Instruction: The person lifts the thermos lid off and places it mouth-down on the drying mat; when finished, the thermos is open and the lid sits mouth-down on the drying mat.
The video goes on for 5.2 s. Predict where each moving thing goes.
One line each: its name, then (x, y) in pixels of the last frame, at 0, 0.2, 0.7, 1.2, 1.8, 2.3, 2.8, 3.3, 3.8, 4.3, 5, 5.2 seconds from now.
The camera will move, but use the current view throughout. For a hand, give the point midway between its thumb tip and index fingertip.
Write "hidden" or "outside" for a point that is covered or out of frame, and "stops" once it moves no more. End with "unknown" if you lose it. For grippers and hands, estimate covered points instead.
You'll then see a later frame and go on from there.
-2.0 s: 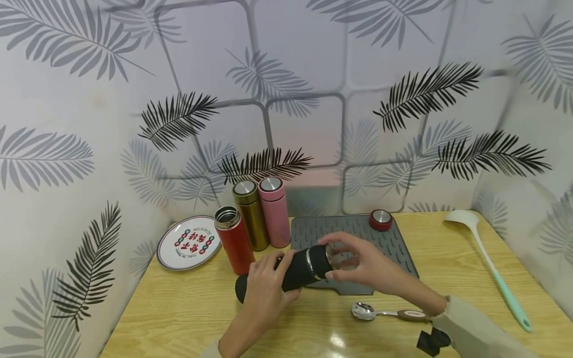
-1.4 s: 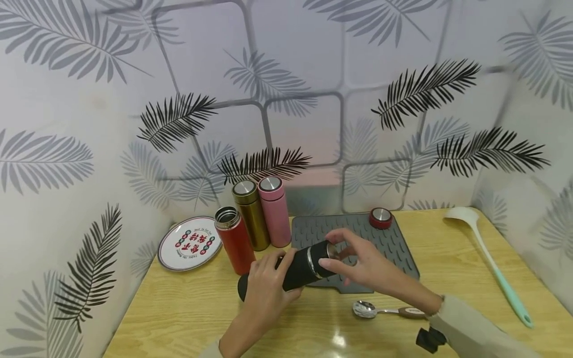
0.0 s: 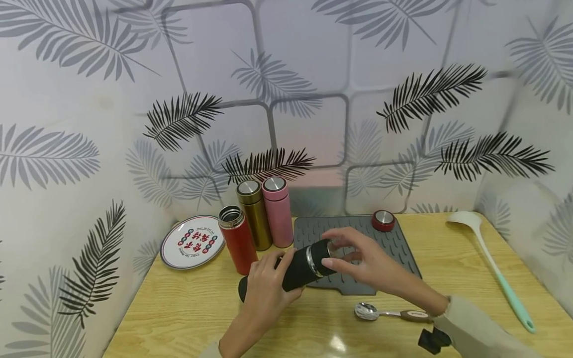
black thermos body: (277, 275) (277, 275) (277, 275) (282, 259) (279, 247) (274, 244) stops
black thermos lid: (322, 258) (324, 257) (323, 256) (341, 244) (362, 232) (364, 219) (360, 214) (355, 217) (350, 222) stops
left hand: (301, 262) (301, 262) (301, 260) (290, 247) (283, 231) (277, 229) (276, 230) (276, 230) (276, 230) (275, 230) (254, 230) (240, 210)
right hand: (323, 243) (324, 241) (323, 244) (337, 234) (357, 222) (357, 211) (352, 208) (348, 211) (343, 216) stops

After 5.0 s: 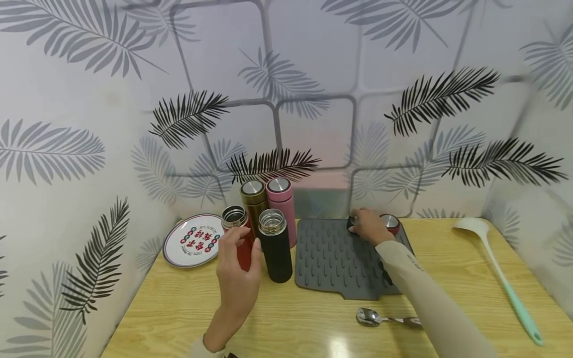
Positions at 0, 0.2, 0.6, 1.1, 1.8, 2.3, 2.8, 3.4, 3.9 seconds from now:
gold thermos body: (255, 214) (255, 214) (255, 214) (256, 214) (257, 212) (251, 198) (207, 173) (205, 170) (241, 203)
gold thermos lid: (252, 192) (252, 192) (252, 192) (253, 191) (252, 191) (234, 173) (172, 132) (161, 116) (218, 140)
left hand: (258, 231) (244, 210) (249, 183) (259, 190) (261, 199) (246, 181) (197, 142) (191, 134) (237, 160)

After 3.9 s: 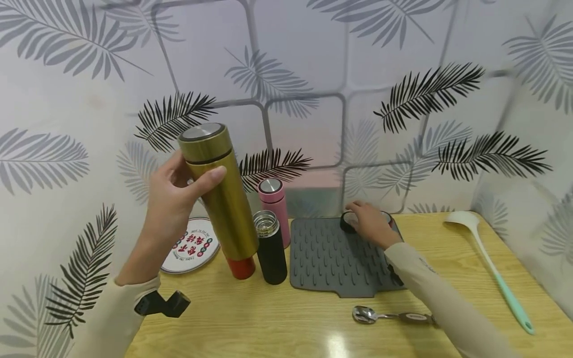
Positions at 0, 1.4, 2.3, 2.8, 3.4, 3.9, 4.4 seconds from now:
gold thermos body: (227, 207) (285, 281) (299, 278) (295, 279) (293, 280) stops
gold thermos lid: (205, 142) (325, 244) (338, 252) (334, 253) (330, 255) (327, 259) (326, 262)
left hand: (225, 162) (317, 246) (321, 259) (318, 261) (316, 262) (313, 265) (312, 267)
right hand: (342, 212) (309, 238) (326, 233) (325, 243) (323, 239) (326, 231) (321, 245)

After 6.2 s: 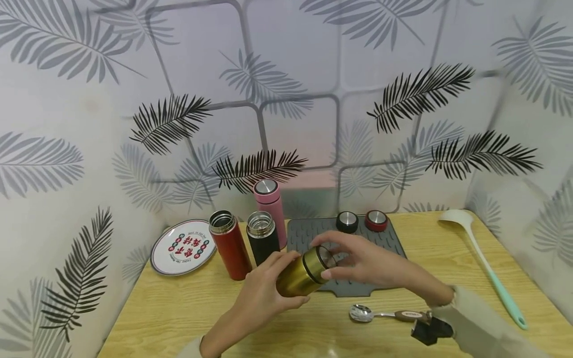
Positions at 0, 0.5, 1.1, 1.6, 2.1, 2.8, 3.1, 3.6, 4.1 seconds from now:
gold thermos body: (286, 284) (287, 285) (287, 289) (282, 289) (282, 288) (278, 275) (272, 271) (250, 264) (243, 262)
gold thermos lid: (320, 264) (321, 263) (322, 266) (325, 262) (325, 256) (342, 228) (344, 223) (337, 220) (329, 223)
left hand: (306, 268) (306, 268) (308, 272) (306, 269) (304, 268) (288, 252) (279, 247) (254, 241) (247, 242)
right hand: (316, 253) (316, 235) (318, 255) (321, 258) (322, 252) (334, 223) (335, 218) (330, 215) (322, 219)

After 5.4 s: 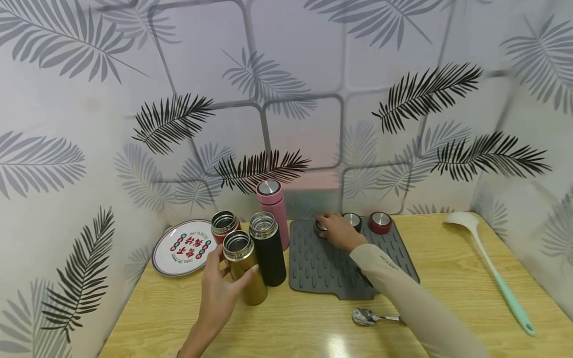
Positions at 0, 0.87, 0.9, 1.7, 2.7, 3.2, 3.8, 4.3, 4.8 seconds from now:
pink thermos with lid: (274, 210) (274, 210) (274, 210) (274, 210) (275, 209) (275, 210) (263, 184) (239, 149) (270, 190)
left hand: (248, 248) (239, 246) (238, 245) (247, 190) (275, 187) (276, 194) (262, 167) (239, 123) (274, 163)
right hand: (317, 223) (316, 223) (316, 223) (315, 224) (316, 224) (315, 223) (315, 224) (315, 220) (315, 211)

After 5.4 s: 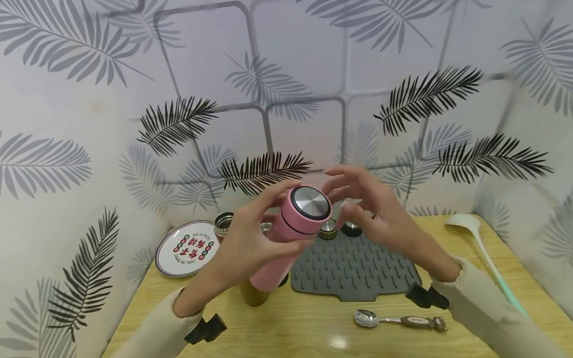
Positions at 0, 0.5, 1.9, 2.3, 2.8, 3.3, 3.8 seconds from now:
pink thermos with lid: (286, 239) (300, 258) (304, 267) (304, 269) (302, 270) (302, 275) (303, 275)
left hand: (304, 209) (315, 235) (314, 256) (313, 260) (311, 259) (311, 265) (311, 264)
right hand: (326, 190) (305, 230) (327, 234) (324, 247) (324, 225) (324, 246) (323, 237)

